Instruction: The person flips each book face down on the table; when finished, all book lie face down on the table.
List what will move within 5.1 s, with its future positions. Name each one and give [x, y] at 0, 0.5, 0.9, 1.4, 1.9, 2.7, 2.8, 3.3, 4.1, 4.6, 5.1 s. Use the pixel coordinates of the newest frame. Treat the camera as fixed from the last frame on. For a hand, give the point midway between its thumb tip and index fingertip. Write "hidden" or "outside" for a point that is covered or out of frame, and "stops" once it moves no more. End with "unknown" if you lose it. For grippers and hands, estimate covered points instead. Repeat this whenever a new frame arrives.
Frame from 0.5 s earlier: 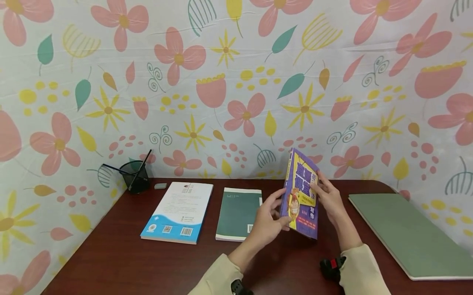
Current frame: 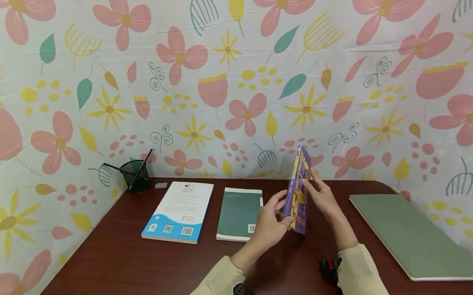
purple book with yellow label: [299, 189] [299, 188] [299, 184] [300, 180] [300, 177] [292, 176] [291, 177] [289, 174] [297, 174] [301, 174] [305, 176]
left hand: [299, 203] [302, 204] [303, 203] [304, 202] [305, 203] [308, 205] [309, 206] [308, 205] [290, 189] [286, 188] [289, 192]
right hand: [316, 172] [312, 166] [310, 163] [308, 163] [309, 161] [318, 160] [319, 159] [324, 158] [337, 155] [341, 156] [343, 157]

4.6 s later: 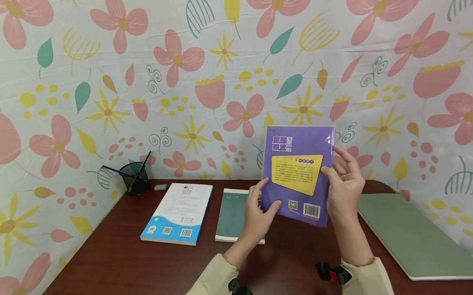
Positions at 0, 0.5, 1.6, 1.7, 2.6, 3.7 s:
purple book with yellow label: [298, 175] [302, 177] [306, 194] [306, 196] [302, 210] [302, 213]
left hand: [283, 189] [287, 193] [292, 211] [292, 214] [289, 225] [290, 227]
right hand: [337, 157] [340, 158] [334, 173] [333, 175] [327, 190] [325, 195]

